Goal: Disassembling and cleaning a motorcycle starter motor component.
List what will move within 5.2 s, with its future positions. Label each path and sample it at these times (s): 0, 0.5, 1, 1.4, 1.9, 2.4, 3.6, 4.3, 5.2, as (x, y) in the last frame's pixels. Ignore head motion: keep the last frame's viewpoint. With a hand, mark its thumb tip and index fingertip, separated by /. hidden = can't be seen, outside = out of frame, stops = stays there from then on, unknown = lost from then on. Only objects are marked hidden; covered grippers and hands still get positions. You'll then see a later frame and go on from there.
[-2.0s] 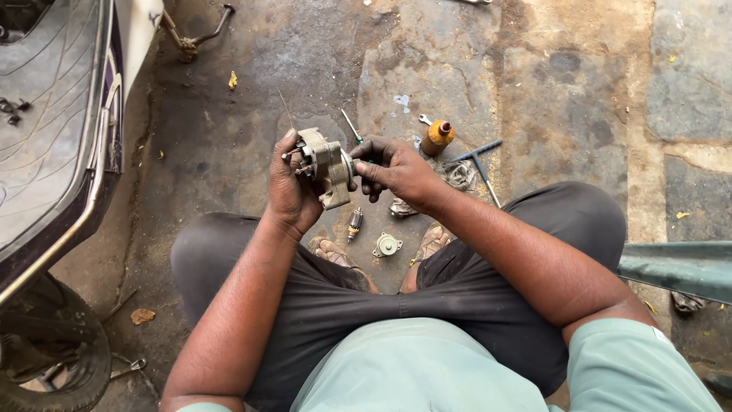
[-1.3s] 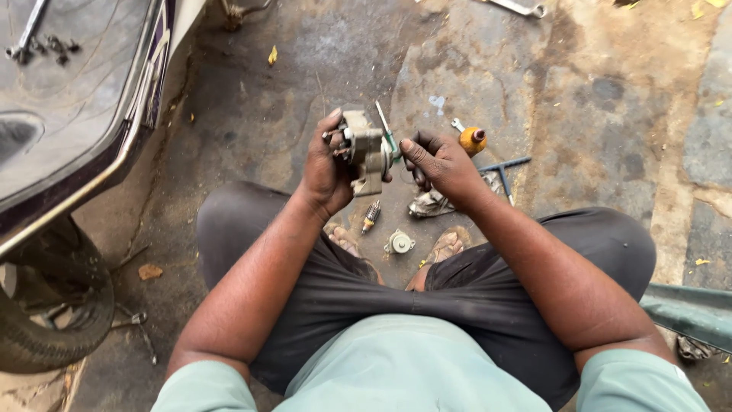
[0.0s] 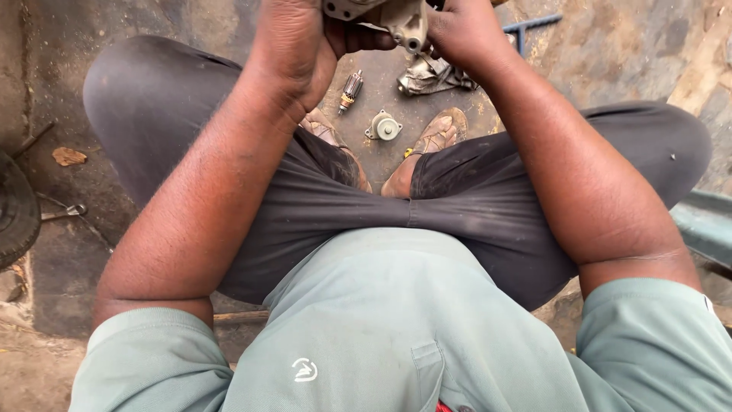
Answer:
grey starter motor end bracket: (383, 16) (350, 17) (329, 17) (317, 17) hidden hidden (300, 11) stops
cylindrical metal motor housing: (384, 127) (380, 114) (392, 29) (400, 8) outside (357, 49) (301, 202) outside (245, 295)
dirty grey rag: (437, 76) (437, 76) (437, 76) (437, 76) (437, 76) (446, 92) outside outside outside
right hand: (409, 9)/(411, 17) (391, 142)/(379, 118) (411, 7)/(410, 31) outside/(376, 5) outside (458, 94)/(463, 84) (405, 220)/(426, 137) outside outside/(355, 398)

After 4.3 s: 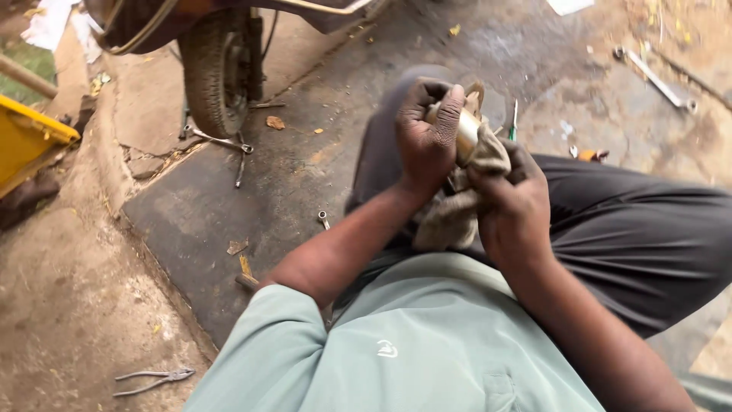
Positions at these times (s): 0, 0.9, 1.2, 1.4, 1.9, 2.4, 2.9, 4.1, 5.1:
cylindrical metal motor housing: (460, 128) (417, 160) (407, 152) (427, 141) (424, 133) (434, 138) (453, 131) (471, 139) (477, 134)
dirty grey rag: (469, 183) (532, 164) (585, 151) (557, 118) (520, 157) (515, 132) (537, 113) (482, 154) (508, 140)
left hand: (456, 90)/(455, 97) (415, 128)/(415, 134) (398, 124)/(399, 130) (417, 116)/(422, 118) (418, 106)/(420, 109) (428, 112)/(428, 119) (456, 107)/(449, 113) (491, 108)/(483, 111) (487, 96)/(489, 103)
right hand: (473, 172)/(480, 143) (488, 210)/(507, 200) (562, 150)/(549, 158) (516, 148)/(505, 142) (496, 166)/(486, 164) (456, 190)/(469, 175) (455, 164)/(461, 144) (425, 190)/(421, 178) (438, 177)/(442, 151)

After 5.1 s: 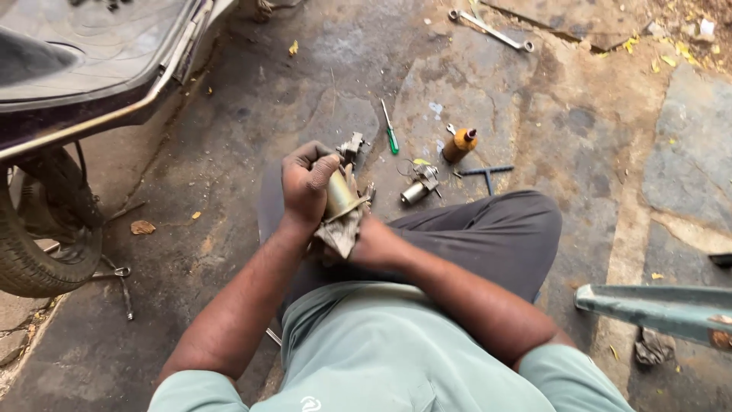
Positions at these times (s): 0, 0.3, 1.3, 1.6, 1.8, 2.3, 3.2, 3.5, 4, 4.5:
cylindrical metal motor housing: (337, 192) (330, 178) (322, 170) (333, 157) (318, 173) (334, 164) (317, 164) (326, 166) (321, 164) (320, 164)
dirty grey rag: (340, 233) (336, 227) (373, 169) (359, 190) (340, 202) (347, 197) (331, 197) (339, 192) (341, 189) (344, 199)
left hand: (327, 156)/(333, 160) (317, 143)/(323, 147) (311, 139)/(317, 147) (323, 147)/(333, 146) (306, 143)/(311, 149) (332, 138)/(332, 142) (310, 141)/(313, 147) (320, 142)/(318, 146) (309, 146)/(313, 148) (300, 140)/(305, 144)
right hand: (325, 244)/(318, 215) (327, 244)/(322, 223) (352, 193)/(346, 178) (332, 193)/(345, 184) (338, 212)/(338, 187) (346, 227)/(350, 215) (345, 233)/(350, 227) (336, 208)/(340, 195) (330, 203)/(331, 180) (341, 224)/(336, 214)

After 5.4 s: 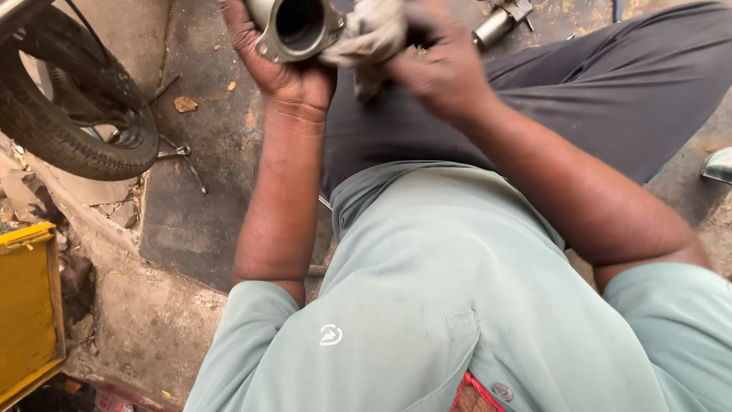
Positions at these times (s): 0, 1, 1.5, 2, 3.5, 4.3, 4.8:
cylindrical metal motor housing: (295, 23) (280, 44) (283, 61) (272, 53) (342, 56) (352, 70) (329, 60)
dirty grey rag: (369, 37) (333, 108) (343, 131) (327, 118) (383, 101) (362, 158) (373, 134)
left hand: outside (232, 13)/outside (235, 27)/(244, 2) (231, 20)/outside (325, 7)/(315, 5) (327, 40)/(336, 2) (317, 28)/outside
right hand: (382, 63)/(377, 38) (340, 114)/(318, 75) (341, 151)/(328, 111) (347, 153)/(337, 81) (361, 95)/(361, 70) (366, 123)/(334, 86) (366, 135)/(344, 86)

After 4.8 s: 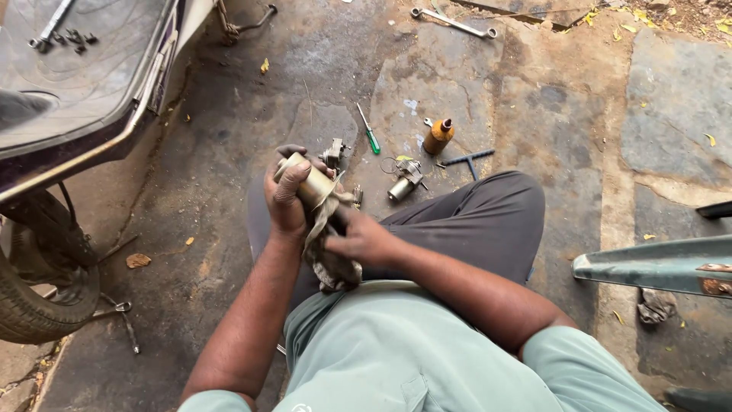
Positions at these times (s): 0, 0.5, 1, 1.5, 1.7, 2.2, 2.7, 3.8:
cylindrical metal motor housing: (311, 183) (319, 190) (313, 197) (317, 202) (318, 205) (322, 204) (336, 194) (329, 200)
dirty grey rag: (332, 240) (342, 258) (332, 261) (333, 263) (333, 264) (336, 266) (346, 258) (342, 267)
left hand: (308, 165)/(302, 150) (308, 174)/(312, 161) (304, 179)/(307, 171) (304, 185)/(315, 177) (307, 193)/(313, 180) (312, 194)/(320, 177) (326, 178)/(334, 171) (315, 181)/(324, 171)
right hand: (327, 240)/(315, 208) (326, 238)/(315, 210) (314, 241)/(300, 214) (322, 241)/(307, 231) (321, 227)/(308, 236) (336, 219)/(314, 222) (346, 224)/(325, 208) (331, 253)/(322, 234)

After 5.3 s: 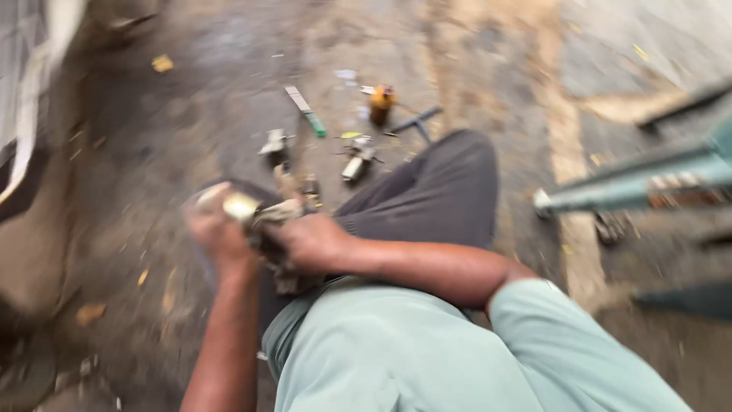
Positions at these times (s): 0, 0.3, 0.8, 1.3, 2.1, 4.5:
cylindrical metal motor housing: (238, 208) (245, 214) (250, 214) (249, 254) (283, 283) (304, 288)
dirty grey rag: (284, 246) (282, 253) (315, 230) (370, 171) (336, 236) (380, 223)
left hand: (222, 189)/(216, 189) (226, 194)/(225, 193) (218, 196)/(235, 192) (228, 255)/(265, 241) (252, 264)/(282, 279) (283, 270)/(304, 281)
right hand: (286, 254)/(276, 235) (272, 250)/(268, 233) (328, 213)/(325, 198) (393, 131)/(363, 129) (329, 207)/(339, 222) (421, 180)/(414, 188)

